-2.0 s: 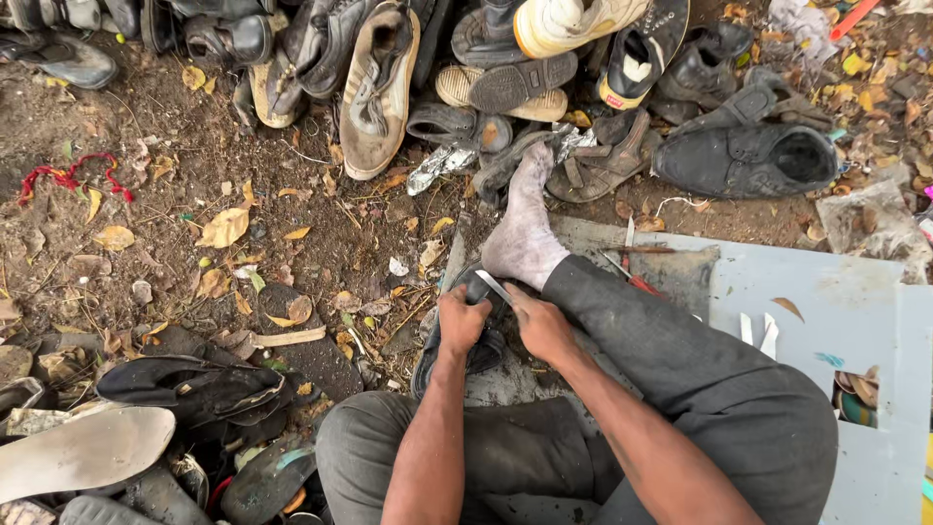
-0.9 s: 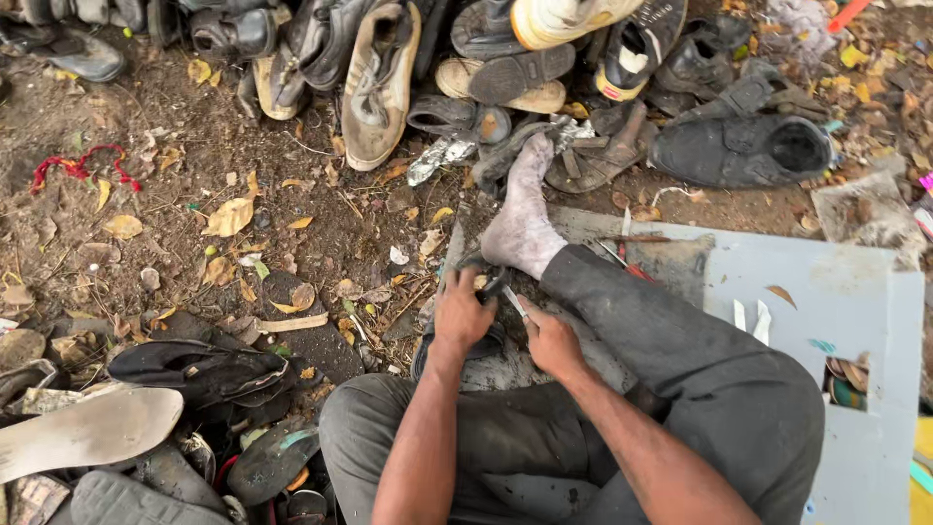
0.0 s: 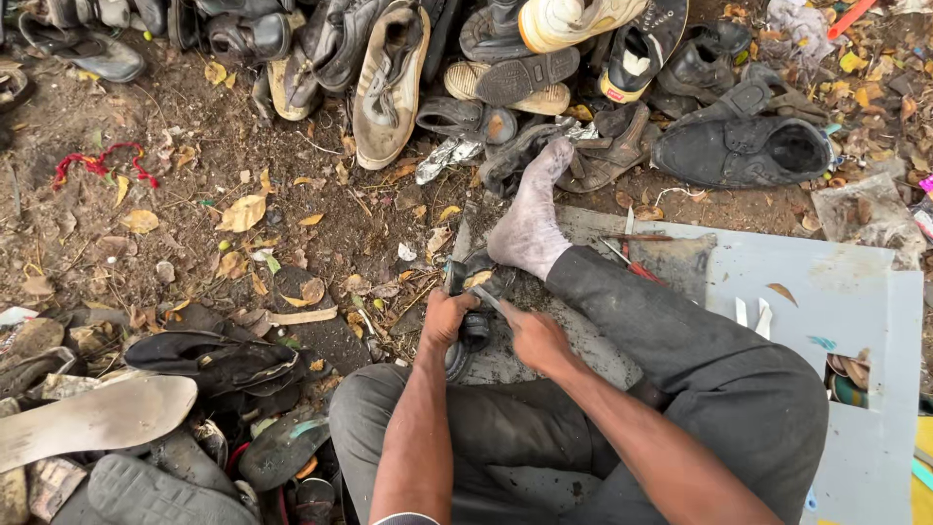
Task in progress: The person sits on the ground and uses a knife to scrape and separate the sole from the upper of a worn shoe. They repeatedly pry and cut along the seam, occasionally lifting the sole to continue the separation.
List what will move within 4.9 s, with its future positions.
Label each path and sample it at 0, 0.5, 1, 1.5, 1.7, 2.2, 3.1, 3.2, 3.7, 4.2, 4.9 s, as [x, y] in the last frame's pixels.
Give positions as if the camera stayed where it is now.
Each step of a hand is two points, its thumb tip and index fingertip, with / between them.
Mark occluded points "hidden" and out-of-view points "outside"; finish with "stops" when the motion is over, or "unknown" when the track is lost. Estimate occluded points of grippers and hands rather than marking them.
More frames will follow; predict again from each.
red-handled knife: [499, 306] [513, 341] [497, 329] [492, 339] [494, 340] [496, 318] [445, 283] [458, 324] [446, 339] [425, 303] [503, 279]
worn black shoe sole: [466, 321] [466, 316] [465, 307] [466, 298] [469, 293] [466, 303] [466, 301] [467, 301] [458, 298] [455, 295] [454, 307]
black strapped shoe upper: [465, 300] [442, 291] [460, 310] [456, 297] [457, 291] [454, 299] [420, 276] [418, 285] [387, 300] [377, 315] [311, 316]
left hand: [473, 299]/[477, 299] [440, 269]/[428, 274] [486, 321]/[480, 321] [471, 316]/[466, 317] [466, 313]/[462, 317] [428, 289]/[409, 257] [420, 286]/[426, 285] [417, 284]/[423, 286] [393, 282]/[397, 291] [371, 294]/[363, 291] [330, 305]/[334, 300]
right hand: [519, 326]/[504, 300] [517, 350]/[510, 329] [498, 329]/[495, 331] [499, 346]/[502, 347] [490, 354]/[489, 353] [490, 321]/[487, 325] [459, 303]/[461, 304] [464, 322]/[466, 322] [457, 347]/[460, 346] [436, 310]/[443, 314] [493, 302]/[506, 300]

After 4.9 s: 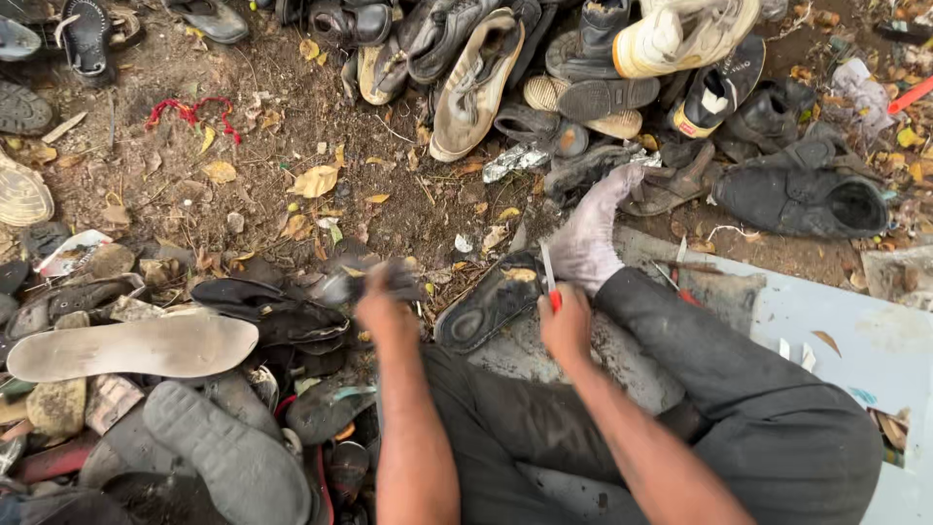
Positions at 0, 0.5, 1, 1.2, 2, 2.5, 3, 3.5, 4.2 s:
red-handled knife: [551, 284] [537, 313] [558, 321] [574, 325] [589, 299] [628, 295] [584, 256] [563, 236] [563, 228]
worn black shoe sole: [490, 303] [490, 303] [490, 303] [498, 295] [514, 285] [546, 310] [532, 278] [513, 264] [511, 265]
black strapped shoe upper: [364, 286] [476, 292] hidden hidden hidden hidden hidden hidden hidden
left hand: [384, 278]/[387, 275] [485, 296]/[488, 294] [445, 307]/[405, 286] [492, 333]/[458, 292] [515, 313]/[514, 293] [564, 358]/[564, 351] [533, 270]/[534, 249] [507, 244]/[492, 237] [518, 234]/[483, 249]
right hand: [538, 305]/[550, 305] [524, 338]/[532, 334] [562, 340]/[555, 345] [578, 347]/[578, 355] [588, 314]/[583, 322] [623, 305]/[611, 311] [589, 273]/[589, 253] [567, 257]/[565, 234] [564, 255]/[569, 229]

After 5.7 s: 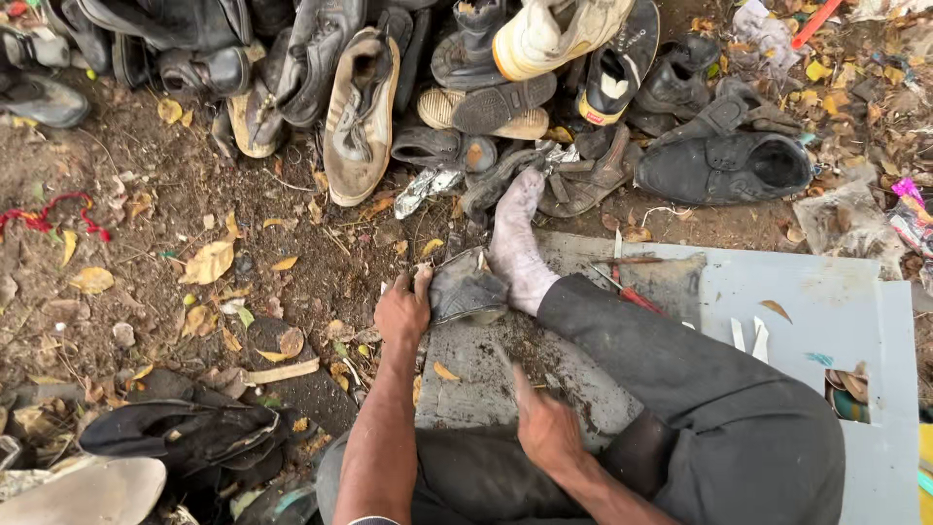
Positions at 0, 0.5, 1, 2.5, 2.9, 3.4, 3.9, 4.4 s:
red-handled knife: [512, 372] [500, 281] [500, 280] [498, 268] [528, 321] [421, 435] hidden hidden
worn black shoe sole: [453, 289] [455, 285] [453, 283] [459, 282] [475, 298] [490, 280] [493, 289] [484, 285]
left hand: [427, 261]/[406, 265] [436, 260]/[417, 277] [435, 261]/[421, 279] [444, 263]/[423, 277] [464, 274]/[440, 279] [462, 254]/[438, 241] [468, 260]/[447, 262] [464, 256]/[442, 261]
right hand: [524, 381]/[516, 342] [510, 328]/[514, 287] [510, 329]/[515, 292] [504, 303]/[505, 267] [541, 366]/[536, 329] [519, 360]/[510, 338] [499, 234]/[493, 218] [478, 268]/[474, 253]

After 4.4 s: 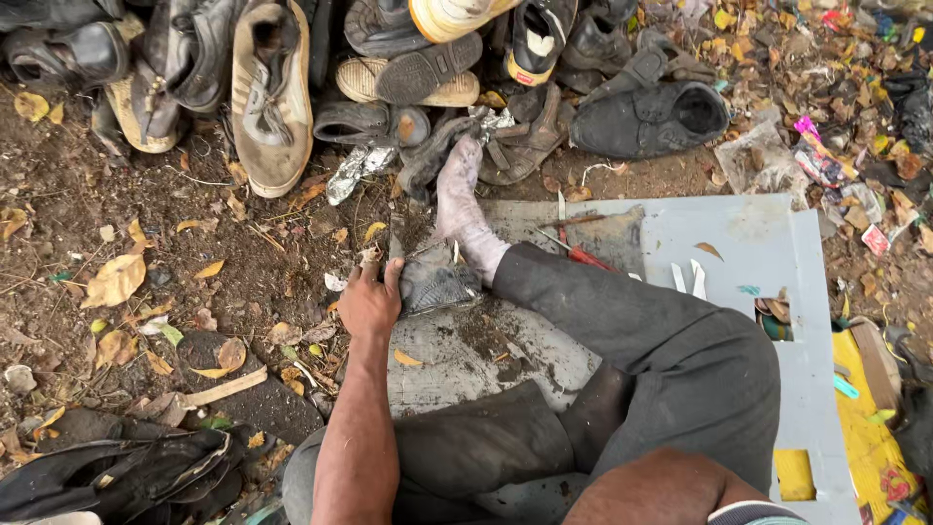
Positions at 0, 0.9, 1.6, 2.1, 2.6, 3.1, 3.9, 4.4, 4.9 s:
red-handled knife: hidden [475, 286] [481, 308] [471, 295] [487, 331] [470, 307] [451, 304] [524, 332] [550, 365]
worn black shoe sole: [424, 283] [432, 299] [431, 296] [432, 302] [428, 291] [381, 323] [369, 317] [396, 313] [416, 303]
left hand: [399, 257]/[377, 265] [445, 256]/[425, 266] [439, 261]/[426, 264] [440, 259]/[426, 264] [430, 259]/[421, 262] [400, 292]/[385, 291] [396, 292]/[375, 282] [453, 308]/[418, 312] [455, 319]/[450, 318]
right hand: [413, 266]/[406, 251] [484, 317]/[483, 279] [509, 359]/[494, 317] [494, 325]/[484, 292] [511, 375]/[500, 337] [447, 347]/[477, 334] [443, 329]/[456, 332] [512, 364]/[511, 346] [539, 388]/[533, 366]

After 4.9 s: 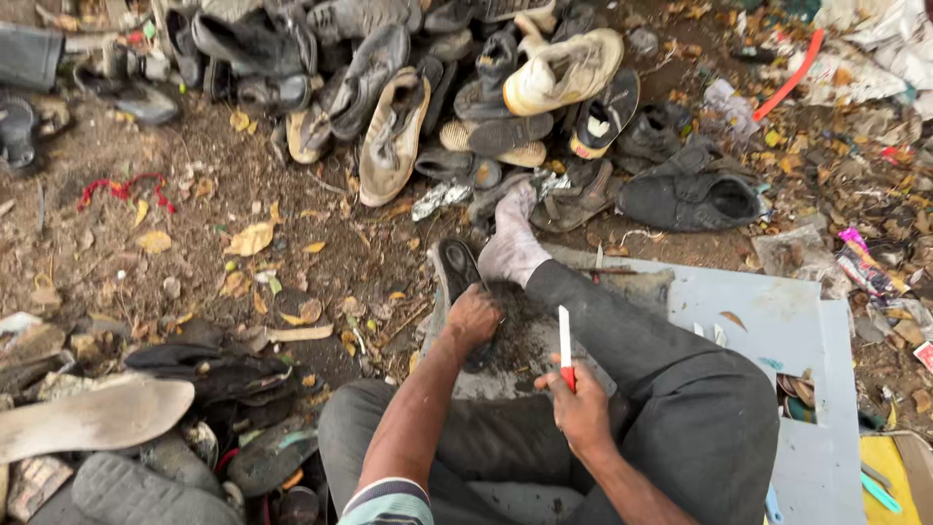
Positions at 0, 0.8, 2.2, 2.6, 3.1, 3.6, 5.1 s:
red-handled knife: [566, 354] [506, 327] [511, 382] [531, 351] [510, 365] [513, 386] [508, 350]
left hand: [495, 316]/[490, 317] [484, 325]/[471, 320] [491, 329]/[487, 320] [492, 325]/[487, 317] [492, 317]/[486, 310] [494, 315]/[495, 316] [479, 311]/[480, 312]
right hand: [552, 370]/[551, 354] [516, 337]/[513, 329] [515, 374]/[518, 365] [533, 363]/[534, 362] [511, 374]/[513, 374] [517, 381]/[522, 382] [513, 372]/[515, 375]

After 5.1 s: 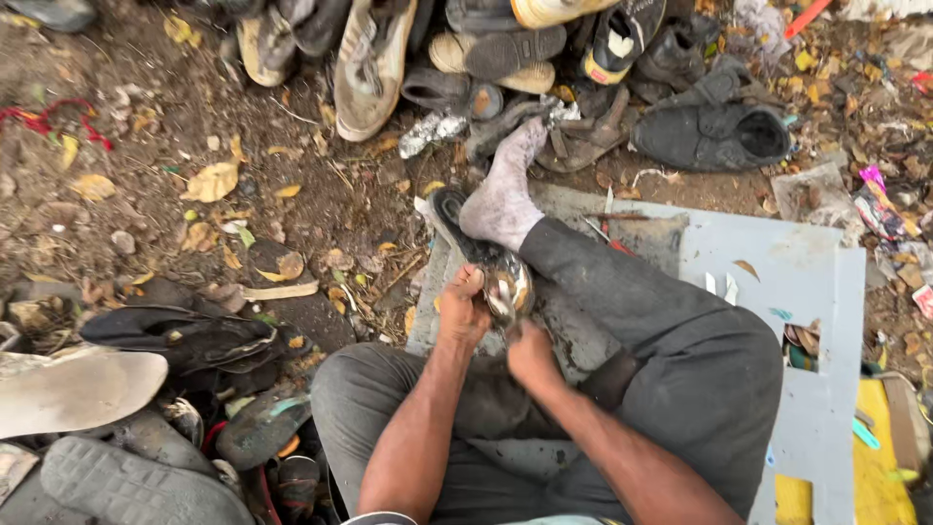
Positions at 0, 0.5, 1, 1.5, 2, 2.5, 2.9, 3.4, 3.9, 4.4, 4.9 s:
red-handled knife: [510, 309] [502, 345] [497, 292] [506, 284] [482, 292] [458, 286] [480, 285] [464, 298] [485, 316] [538, 367] [467, 320]
worn black shoe sole: [485, 258] [480, 251] [462, 249] [462, 253] [462, 254] [461, 250] [461, 255] [460, 254] [464, 258] stops
left hand: [480, 270]/[481, 271] [475, 270]/[470, 279] [472, 294]/[440, 271] [487, 289]/[464, 267] [454, 285]/[445, 298] [448, 300]/[442, 305] [465, 305]/[440, 306] [466, 310]/[453, 305] [469, 315]/[458, 313] [470, 321]/[459, 325] [468, 329]/[460, 332]
right hand: [515, 333]/[516, 335] [504, 351]/[505, 353] [500, 307]/[503, 302] [503, 300]/[503, 298] [492, 303]/[487, 285] [474, 305]/[452, 285] [497, 301]/[485, 288] [484, 302]/[470, 286] [502, 321]/[487, 307] [556, 358]/[538, 346] [496, 333]/[467, 308]

